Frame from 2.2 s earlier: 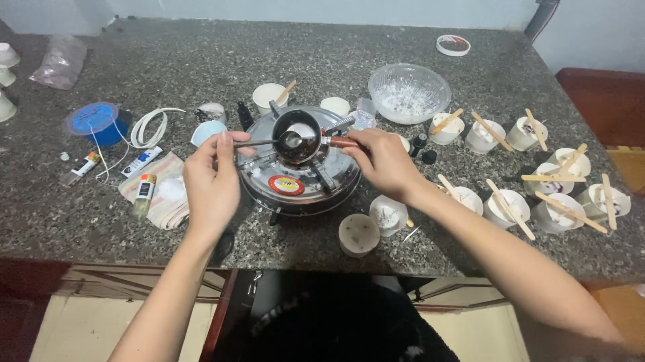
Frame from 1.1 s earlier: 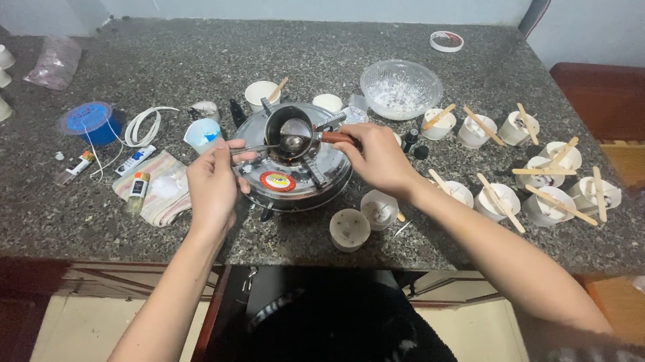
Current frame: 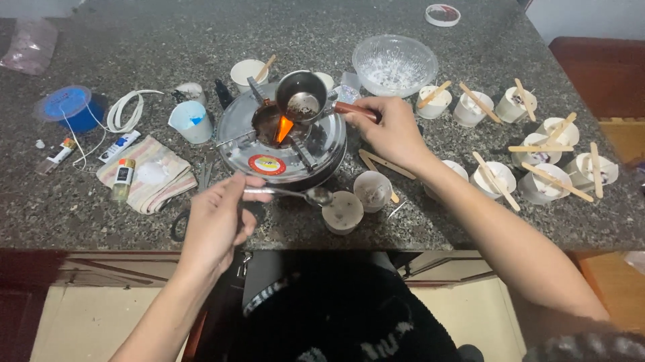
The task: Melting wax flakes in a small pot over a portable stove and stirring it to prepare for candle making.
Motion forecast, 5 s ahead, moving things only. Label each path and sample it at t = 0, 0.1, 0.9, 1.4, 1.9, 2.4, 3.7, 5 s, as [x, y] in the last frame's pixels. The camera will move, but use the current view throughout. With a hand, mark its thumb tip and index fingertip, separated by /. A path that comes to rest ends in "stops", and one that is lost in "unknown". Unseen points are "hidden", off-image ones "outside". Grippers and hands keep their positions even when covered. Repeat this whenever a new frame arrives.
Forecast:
metal spoon: [285, 192] [290, 203] [297, 206] [290, 207] [292, 202] [290, 198] [279, 115] [284, 112]
left hand: [238, 176]/[261, 183] [247, 184]/[269, 193] [267, 190]/[290, 201] [247, 191]/[270, 199] [250, 187]/[273, 194] [250, 183]/[271, 191] [260, 115]/[227, 93] [352, 237]/[318, 182]

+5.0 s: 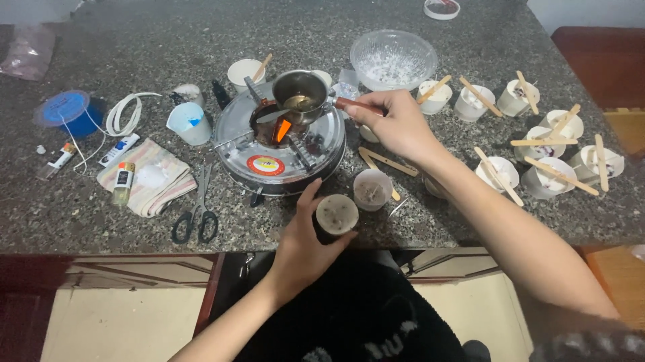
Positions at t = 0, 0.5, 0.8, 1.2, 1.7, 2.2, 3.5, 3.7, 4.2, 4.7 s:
paper cup of speckled wax: [336, 217] [332, 217] [330, 219] [324, 218] [324, 225] [313, 217] [290, 215] [295, 224] [297, 213] [297, 213]
left hand: [351, 236]/[316, 181] [346, 235]/[317, 173] [339, 239]/[313, 174] [341, 237]/[307, 175] [339, 247]/[309, 179] [306, 245]/[310, 185] [298, 227]/[281, 196] [312, 244]/[281, 197] [312, 237]/[281, 195] [184, 175]/[179, 174]

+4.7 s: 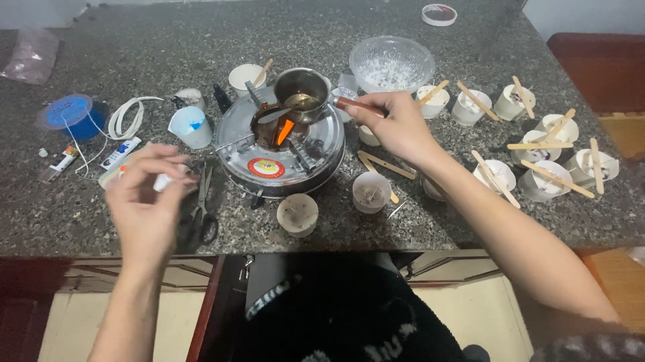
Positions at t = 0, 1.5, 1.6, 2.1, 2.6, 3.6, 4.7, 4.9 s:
small steel pot with wooden handle: [301, 94] [279, 119] [279, 119] [280, 120] [279, 119] [282, 119] [276, 119] [276, 119]
left hand: [186, 178]/[181, 177] [189, 155]/[169, 157] [194, 157]/[173, 159] [170, 157]/[163, 162] [170, 132]/[165, 121] [167, 82]/[165, 88] [141, 88]/[147, 90] [146, 76]/[142, 78]
right hand: [349, 109]/[344, 111] [321, 132]/[323, 125] [323, 135]/[329, 125] [322, 135]/[328, 131] [322, 134]/[325, 127] [325, 133]/[326, 129] [308, 222]/[322, 203] [284, 253]/[304, 207]

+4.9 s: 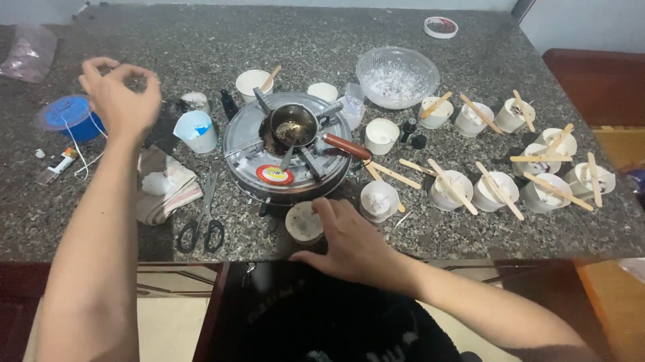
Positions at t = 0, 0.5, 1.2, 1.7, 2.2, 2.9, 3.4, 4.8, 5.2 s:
paper cup of speckled wax: [304, 223] [310, 244] [455, 134] [454, 144] stops
left hand: [153, 77]/[148, 80] [146, 86]/[143, 88] [150, 90]/[150, 84] [174, 52]/[117, 23] [228, 105]/[143, 39] [173, 161]/[113, 95] [124, 148]/[88, 81] [274, 183]/[295, 150] [298, 166]/[299, 162]
right hand: [293, 260]/[313, 214] [297, 273]/[316, 229] [447, 149]/[466, 109] [374, 102]/[390, 37] [227, 140]/[206, 107] [107, 146]/[148, 165] [149, 189]/[134, 164] [428, 65]/[440, 60] [424, 78]/[435, 87]

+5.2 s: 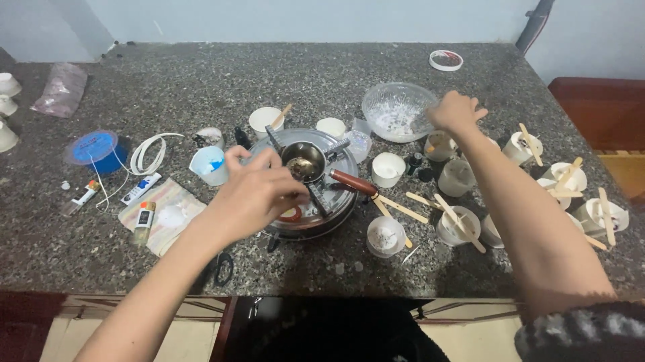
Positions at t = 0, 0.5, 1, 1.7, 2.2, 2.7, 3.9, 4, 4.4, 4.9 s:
metal spoon: hidden [295, 155] [265, 136] [306, 156] [311, 139] [313, 173] [311, 176] [307, 168] [297, 164] [285, 154]
clear bowl of wax flakes: [401, 112] [402, 96] [371, 85] [333, 122] [327, 127] [330, 141] [342, 137] [339, 136] [326, 126] [321, 112]
left hand: [304, 202]/[305, 197] [296, 150]/[305, 150] [234, 127]/[252, 126] [286, 164]/[301, 162] [289, 155]/[294, 151] [295, 195]/[297, 194] [293, 183]/[297, 183] [283, 177]/[288, 177] [269, 179]/[282, 175] [243, 157]/[266, 152]
right hand: [428, 110]/[440, 118] [445, 85]/[442, 95] [428, 64]/[427, 78] [388, 94]/[392, 110] [386, 101]/[386, 113] [384, 113]/[385, 124] [396, 110]/[397, 122] [393, 110]/[396, 123] [377, 102]/[386, 117] [378, 82]/[384, 98]

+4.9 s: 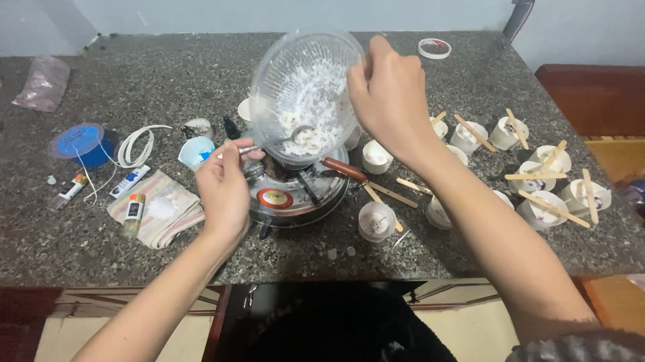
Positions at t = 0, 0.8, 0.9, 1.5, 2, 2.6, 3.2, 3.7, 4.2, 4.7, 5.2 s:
small steel pot with wooden handle: [293, 152] [293, 152] [293, 152] [293, 152] [293, 152] [294, 151] [285, 154] [291, 147] [289, 147] [290, 139] [298, 124]
metal spoon: [274, 142] [270, 123] [254, 113] [280, 147] [279, 145] [260, 125] [275, 149] [277, 139] [284, 145] [274, 137] [269, 134]
clear bowl of wax flakes: [307, 97] [319, 96] [331, 82] [400, 78] [394, 99] stops
left hand: [231, 145]/[254, 140] [222, 121]/[245, 118] [216, 116]/[236, 109] [264, 150]/[274, 148] [261, 141]/[267, 144] [234, 104]/[250, 118] [263, 135]/[270, 145] [258, 131]/[267, 137] [266, 140]/[277, 148] [264, 136]/[271, 136] [235, 147]/[210, 96]
right hand: [364, 66]/[371, 82] [374, 80]/[370, 87] [387, 72]/[384, 72] [436, 88]/[456, 64] [427, 103]/[435, 101] [335, 176]/[344, 165] [332, 160]/[334, 153] [338, 161]/[341, 152] [336, 166]/[339, 154] [339, 160]/[344, 149] [348, 146]/[356, 139]

